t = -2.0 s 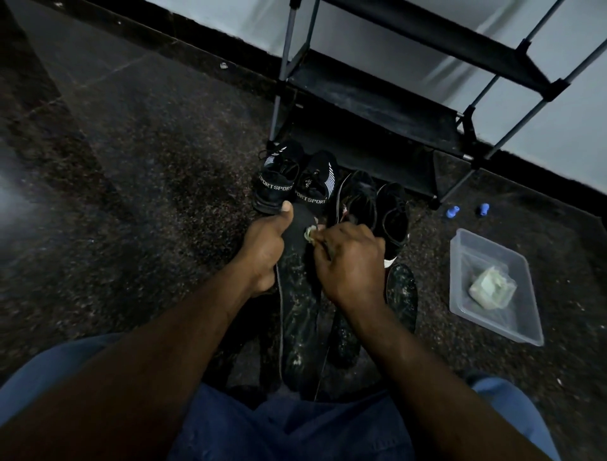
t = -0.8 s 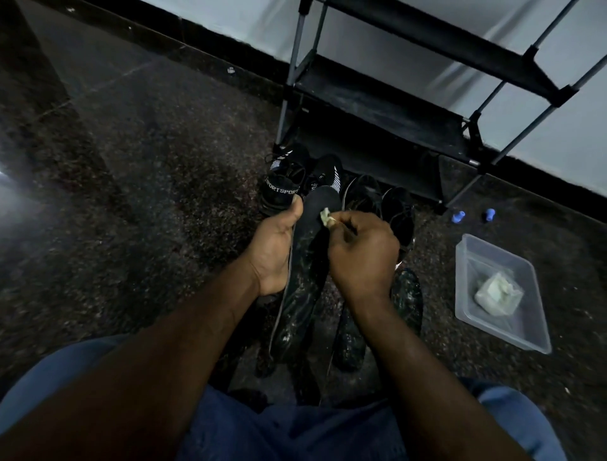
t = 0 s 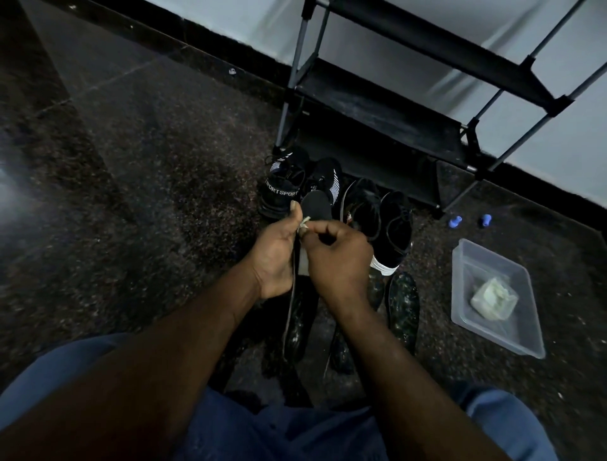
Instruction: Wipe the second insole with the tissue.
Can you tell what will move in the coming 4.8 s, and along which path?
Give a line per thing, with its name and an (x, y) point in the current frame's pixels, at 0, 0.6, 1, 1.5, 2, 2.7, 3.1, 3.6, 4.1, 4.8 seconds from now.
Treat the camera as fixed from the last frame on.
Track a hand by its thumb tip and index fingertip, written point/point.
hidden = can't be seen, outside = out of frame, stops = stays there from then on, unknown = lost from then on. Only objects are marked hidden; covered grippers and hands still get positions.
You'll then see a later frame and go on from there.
black insole: (303, 280) (300, 276) (310, 273) (304, 275) (299, 278) (298, 281) (296, 278) (292, 278) (289, 277) (292, 248)
small crumpled tissue: (304, 226) (307, 235) (326, 238) (317, 237) (308, 213) (315, 210) (326, 202) (311, 251) (293, 239) (284, 256)
left hand: (298, 203)/(332, 223) (295, 206)/(330, 228) (296, 201)/(334, 227) (293, 203)/(329, 223) (300, 208)/(327, 226) (300, 208)/(327, 223) (300, 198)/(321, 215) (294, 204)/(320, 224) (283, 197)/(327, 228) (273, 193)/(328, 221)
right hand: (308, 228)/(305, 225) (309, 238)/(307, 236) (328, 237)/(324, 236) (320, 242)/(315, 237) (315, 221)/(313, 216) (324, 218)/(320, 212) (332, 213)/(331, 206) (317, 249)/(313, 248) (299, 245)/(292, 237) (290, 267)/(282, 272)

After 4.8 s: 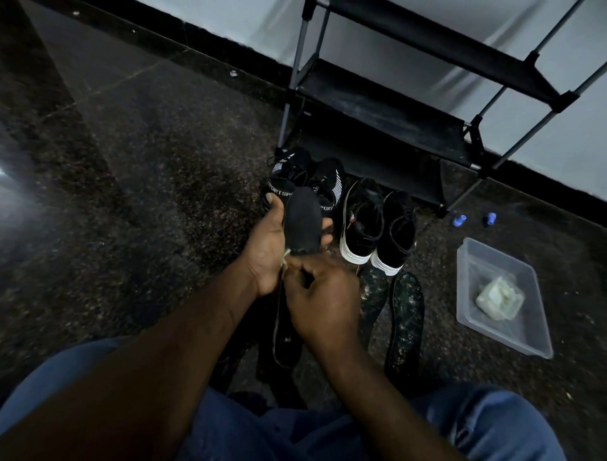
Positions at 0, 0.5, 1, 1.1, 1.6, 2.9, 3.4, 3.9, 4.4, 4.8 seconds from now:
black insole: (295, 249) (287, 274) (295, 277) (295, 273) (295, 278) (309, 254) (311, 262) (314, 262) (311, 262) (301, 257)
small crumpled tissue: (286, 258) (288, 234) (298, 233) (297, 227) (299, 243) (341, 274) (329, 239) (333, 230) (325, 241) (309, 259)
left hand: (275, 194)/(330, 221) (273, 192)/(328, 222) (286, 197)/(338, 234) (283, 194)/(335, 230) (282, 198)/(335, 232) (296, 195)/(339, 225) (303, 205)/(334, 226) (304, 208)/(333, 225) (306, 209)/(334, 231) (297, 203)/(330, 225)
right hand: (292, 269)/(285, 273) (295, 239)/(285, 232) (304, 239)/(297, 231) (304, 232)/(297, 224) (307, 252)/(298, 252) (348, 265)/(344, 259) (343, 246)/(334, 235) (343, 236)/(339, 229) (340, 248)/(331, 242) (320, 263)/(313, 260)

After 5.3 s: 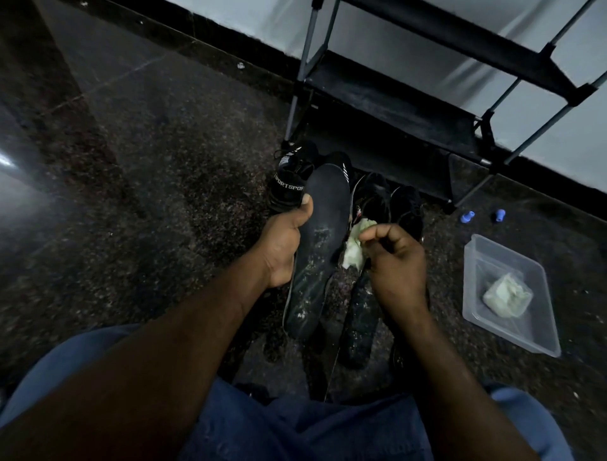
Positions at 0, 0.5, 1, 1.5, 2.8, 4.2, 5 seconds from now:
black insole: (318, 249) (317, 252) (315, 255) (320, 254) (327, 259) (326, 262) (311, 263)
small crumpled tissue: (357, 244) (341, 217) (332, 223) (338, 225) (351, 224) (347, 222) (315, 235)
left hand: (308, 198)/(333, 216) (317, 199)/(331, 213) (314, 204)/(331, 217) (314, 202)/(331, 216) (317, 205)/(334, 219) (319, 208)/(335, 216) (313, 208)/(328, 218)
right hand: (368, 240)/(362, 236) (347, 220)/(340, 212) (339, 233)/(331, 225) (341, 237)/(335, 224) (358, 236)/(353, 223) (357, 236)/(349, 227) (325, 253)/(316, 240)

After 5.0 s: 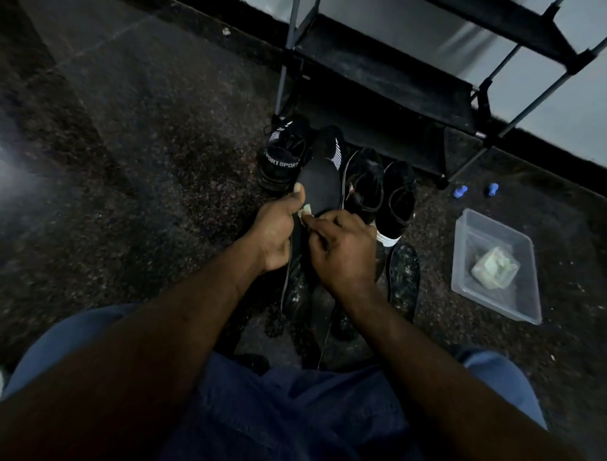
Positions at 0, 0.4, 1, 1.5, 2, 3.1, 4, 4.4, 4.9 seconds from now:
black insole: (302, 241) (301, 243) (315, 252) (307, 248) (307, 242) (307, 235) (314, 226) (317, 228) (316, 233)
small crumpled tissue: (305, 213) (309, 204) (321, 219) (313, 214) (314, 213) (310, 211) (355, 206) (351, 210) (339, 214)
left hand: (303, 186)/(319, 195) (301, 192)/(312, 204) (316, 199)/(327, 218) (307, 198)/(327, 217) (299, 192)/(323, 213) (300, 186)/(336, 211) (297, 178)/(329, 194) (304, 180)/(332, 195) (315, 184)/(342, 203)
right hand: (316, 231)/(306, 218) (316, 222)/(309, 209) (327, 231)/(322, 217) (319, 226)/(314, 214) (321, 225)/(316, 212) (314, 224)/(308, 212) (362, 195)/(361, 185) (353, 200)/(352, 188) (338, 208)/(354, 198)

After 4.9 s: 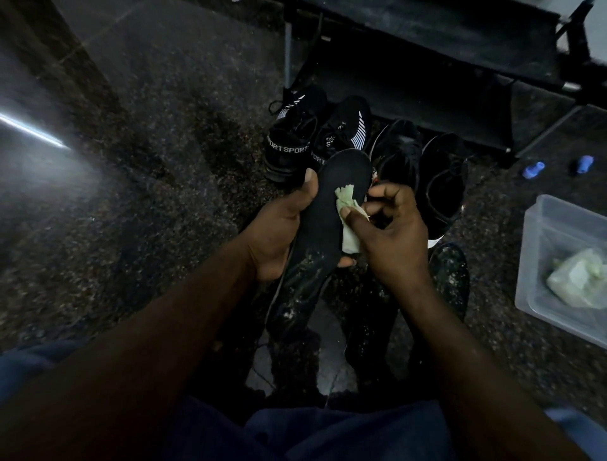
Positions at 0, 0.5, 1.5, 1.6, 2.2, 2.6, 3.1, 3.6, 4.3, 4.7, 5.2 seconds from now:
black insole: (319, 240) (330, 227) (321, 234) (325, 231) (329, 230) (318, 226) (324, 222) (326, 225) (323, 225) (339, 212) (334, 209)
small crumpled tissue: (350, 215) (373, 203) (327, 219) (344, 209) (366, 197) (375, 218) (394, 207) (373, 214) (339, 219) (355, 205) (345, 215)
left hand: (313, 177)/(355, 199) (338, 203)/(360, 197) (329, 194)/(350, 220) (325, 193)/(351, 218) (329, 193)/(353, 228) (314, 190)/(340, 217) (315, 187)/(342, 204) (321, 194)/(342, 205) (320, 187)/(355, 222) (322, 196)/(351, 216) (324, 205)/(345, 209)
right hand: (347, 207)/(370, 193) (375, 196)/(382, 186) (341, 233)/(336, 227) (354, 220)/(350, 214) (379, 209)/(371, 199) (382, 212)/(377, 206) (398, 199)/(398, 189) (377, 203)/(375, 196) (343, 219)/(344, 215) (363, 210)/(362, 200) (349, 223)/(346, 210)

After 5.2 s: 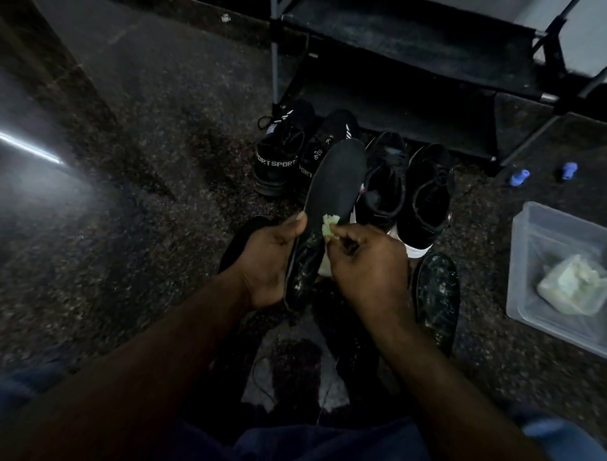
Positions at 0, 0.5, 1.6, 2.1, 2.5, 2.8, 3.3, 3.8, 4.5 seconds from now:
black insole: (320, 222) (321, 213) (310, 222) (311, 225) (310, 222) (311, 222) (320, 242) (318, 238) (318, 246)
small crumpled tissue: (330, 228) (318, 229) (303, 238) (323, 231) (324, 230) (306, 238) (339, 214) (341, 224) (331, 226)
left hand: (309, 219)/(331, 222) (305, 208)/(337, 222) (288, 205)/(333, 225) (289, 205)/(335, 225) (287, 204)/(337, 224) (287, 205)/(330, 228) (302, 213)/(341, 231) (299, 211)/(336, 231) (306, 214)/(340, 235)
right hand: (334, 236)/(331, 223) (326, 240)/(321, 236) (310, 248)/(303, 245) (329, 243)/(323, 241) (329, 242)/(327, 243) (312, 249)/(306, 249) (345, 221)/(343, 223) (344, 234)/(346, 234) (338, 235)/(336, 238)

